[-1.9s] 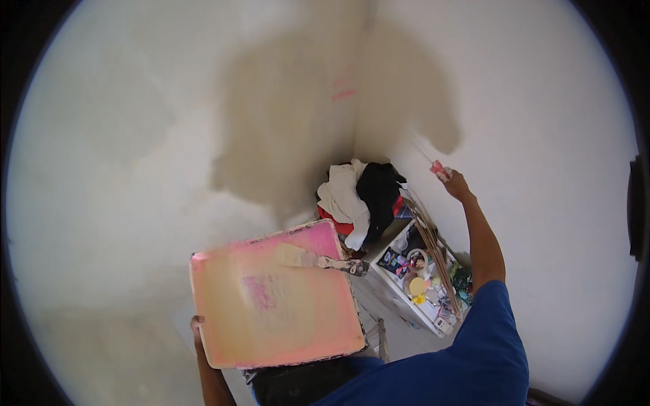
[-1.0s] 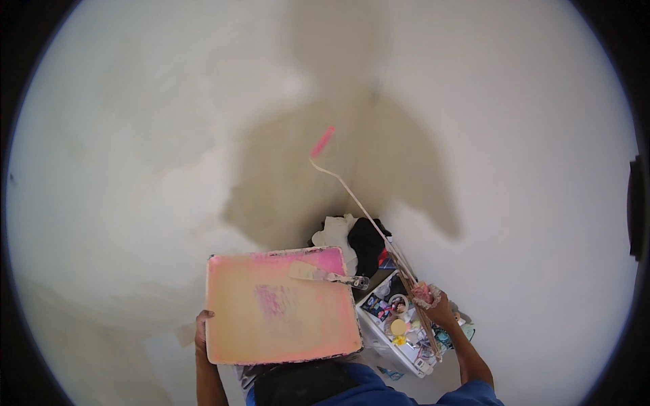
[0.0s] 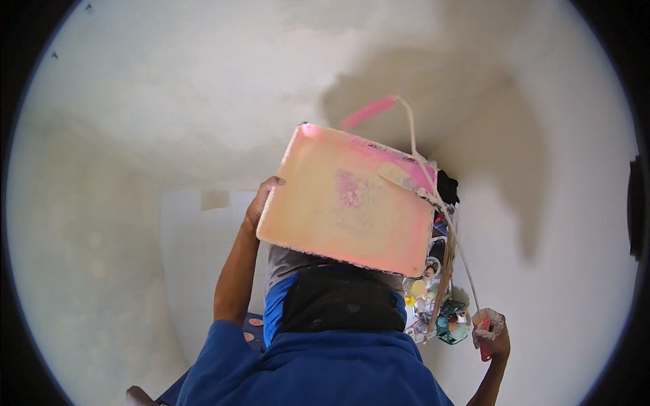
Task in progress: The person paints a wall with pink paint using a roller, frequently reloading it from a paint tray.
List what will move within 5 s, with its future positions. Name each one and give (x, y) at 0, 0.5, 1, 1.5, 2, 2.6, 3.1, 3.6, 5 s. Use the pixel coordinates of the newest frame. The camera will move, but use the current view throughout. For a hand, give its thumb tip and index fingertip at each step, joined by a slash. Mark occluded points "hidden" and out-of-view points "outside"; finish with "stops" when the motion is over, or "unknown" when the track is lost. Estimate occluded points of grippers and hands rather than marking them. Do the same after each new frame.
long-handled pink paint roller: (439, 201) (400, 222) (411, 219) (434, 216) (431, 219) (423, 224) (444, 219) (512, 174) (496, 145)
pink paint tray with brush: (349, 200) (345, 202) (343, 202) (346, 204) (345, 202) (345, 201) (346, 201) (338, 203) (314, 214)
left hand: (280, 180)/(288, 186) (279, 179)/(290, 184) (276, 177)/(288, 181) (279, 179)/(290, 185) (277, 178)/(288, 184) (277, 180)/(286, 184) (271, 179)/(279, 183) (258, 188)/(270, 188) (239, 195)/(246, 197)
right hand: (474, 331)/(477, 324) (497, 314)/(497, 304) (525, 265)/(517, 256) (533, 259)/(541, 253) (534, 260)/(543, 256) (521, 262)/(528, 260) (508, 306)/(519, 299) (489, 247)/(490, 253) (483, 196)/(481, 203)

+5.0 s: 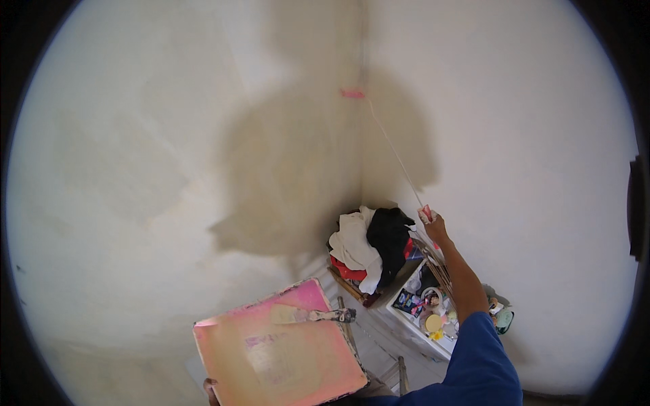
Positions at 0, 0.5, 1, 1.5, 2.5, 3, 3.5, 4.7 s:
long-handled pink paint roller: (395, 152) (408, 168) (414, 126) (435, 48) (413, 98) (418, 193) (409, 189) (413, 158)
right hand: (420, 213)/(425, 217) (451, 194)/(464, 195) (473, 146)/(486, 147) (506, 96)/(519, 104) (449, 164)/(458, 171) (451, 226)/(463, 227) (439, 257)/(448, 256) (455, 185)/(469, 180)

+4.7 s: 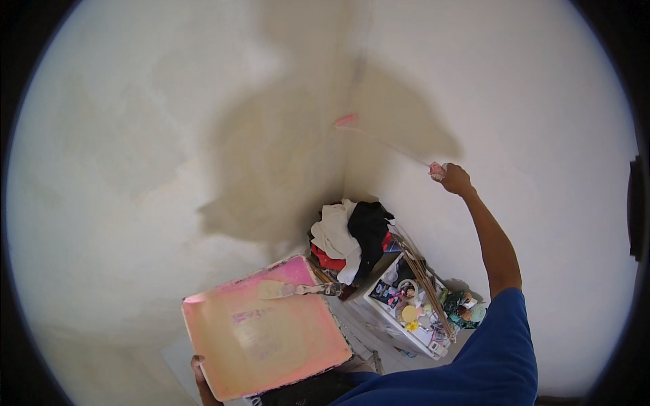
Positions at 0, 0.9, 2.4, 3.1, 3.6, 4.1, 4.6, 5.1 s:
long-handled pink paint roller: (396, 149) (435, 52) (396, 142) (443, 34) outside outside outside (397, 27)
pink paint tray with brush: (265, 329) (266, 328) (264, 331) (265, 328) (264, 318) (264, 311) (262, 310) (263, 321)
left hand: (200, 357)/(211, 350) (198, 356)/(207, 352) (201, 359)/(204, 357) (201, 353)/(206, 347) (200, 346)/(204, 339) (201, 335)/(207, 328) (200, 332)/(208, 324) (201, 346)/(209, 336)
right hand: (434, 176)/(447, 173) (494, 112)/(499, 108) (439, 170)/(452, 169) (508, 68)/(517, 61) (504, 36)/(508, 37) (459, 65)/(463, 65) (459, 5)/(465, 10) (426, 97)/(432, 97)

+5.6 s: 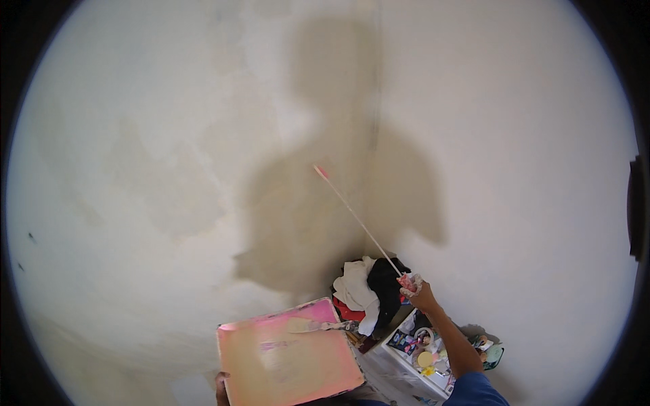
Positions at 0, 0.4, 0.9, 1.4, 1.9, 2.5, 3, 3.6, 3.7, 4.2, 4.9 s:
long-handled pink paint roller: (366, 229) (370, 198) (364, 150) (360, 143) (360, 133) (329, 136) (358, 231) (351, 320) (341, 324) (325, 330) (335, 335)
right hand: (404, 288)/(412, 282) (402, 265)/(405, 271) (393, 222)/(398, 221) (399, 220)/(394, 206) (387, 214)/(386, 208) (369, 216)/(371, 215) (405, 307)/(407, 301) (456, 328)/(463, 317) (448, 323)/(456, 307) (422, 308)/(432, 294) (444, 317)/(453, 304)

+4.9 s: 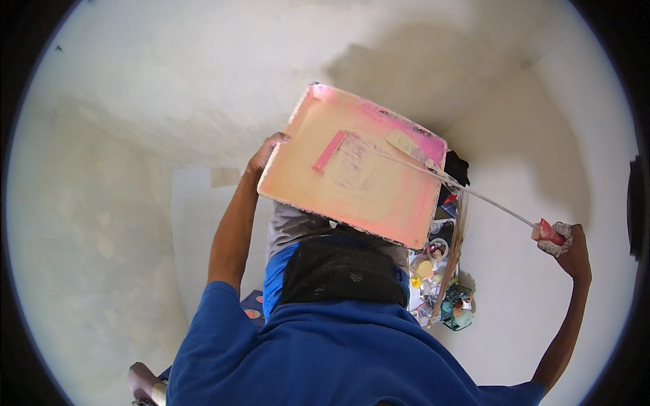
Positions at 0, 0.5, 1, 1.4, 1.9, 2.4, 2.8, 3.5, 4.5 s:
long-handled pink paint roller: (443, 180) (466, 198) (479, 215) (443, 181) (490, 116) (506, 74) (503, 69) (519, 31) (509, 52)
pink paint tray with brush: (354, 166) (357, 167) (355, 163) (353, 165) (339, 171) (342, 172) (342, 171) (341, 173) (348, 172)
left hand: (286, 137)/(292, 142) (288, 136)/(296, 141) (284, 134)/(290, 140) (276, 140)/(285, 147) (256, 150)/(269, 151) (261, 154)/(276, 150) (261, 152)/(277, 148) (260, 151)/(275, 148) (267, 152)/(281, 152)
right hand: (548, 246)/(560, 244) (560, 275)/(570, 272) (565, 284)/(574, 279) (510, 267)/(519, 264) (488, 210)/(490, 212) (495, 152)/(497, 155) (489, 146)/(492, 149) (501, 110)/(505, 113) (492, 127)/(492, 130)

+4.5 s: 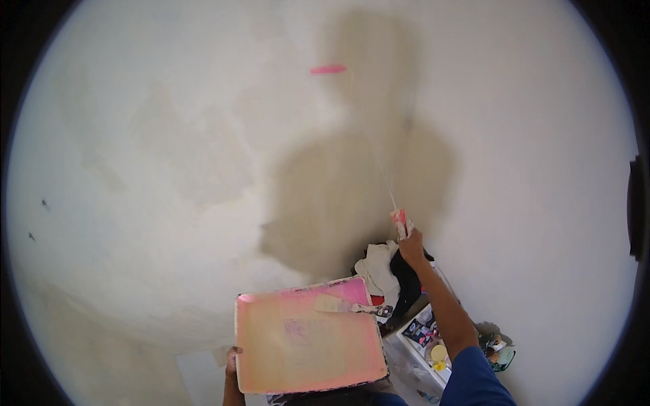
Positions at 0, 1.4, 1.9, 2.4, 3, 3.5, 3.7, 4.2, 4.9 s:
long-handled pink paint roller: (375, 146) (398, 127) (389, 117) (390, 144) (375, 141) (388, 196) (386, 170) (405, 132) (406, 263)
right hand: (401, 226)/(404, 226) (425, 205)/(427, 203) (412, 197)/(415, 199) (424, 222)/(424, 214) (402, 224)/(404, 223) (415, 266)/(415, 260) (416, 247)/(414, 239) (435, 218)/(432, 204) (413, 336)/(420, 333)

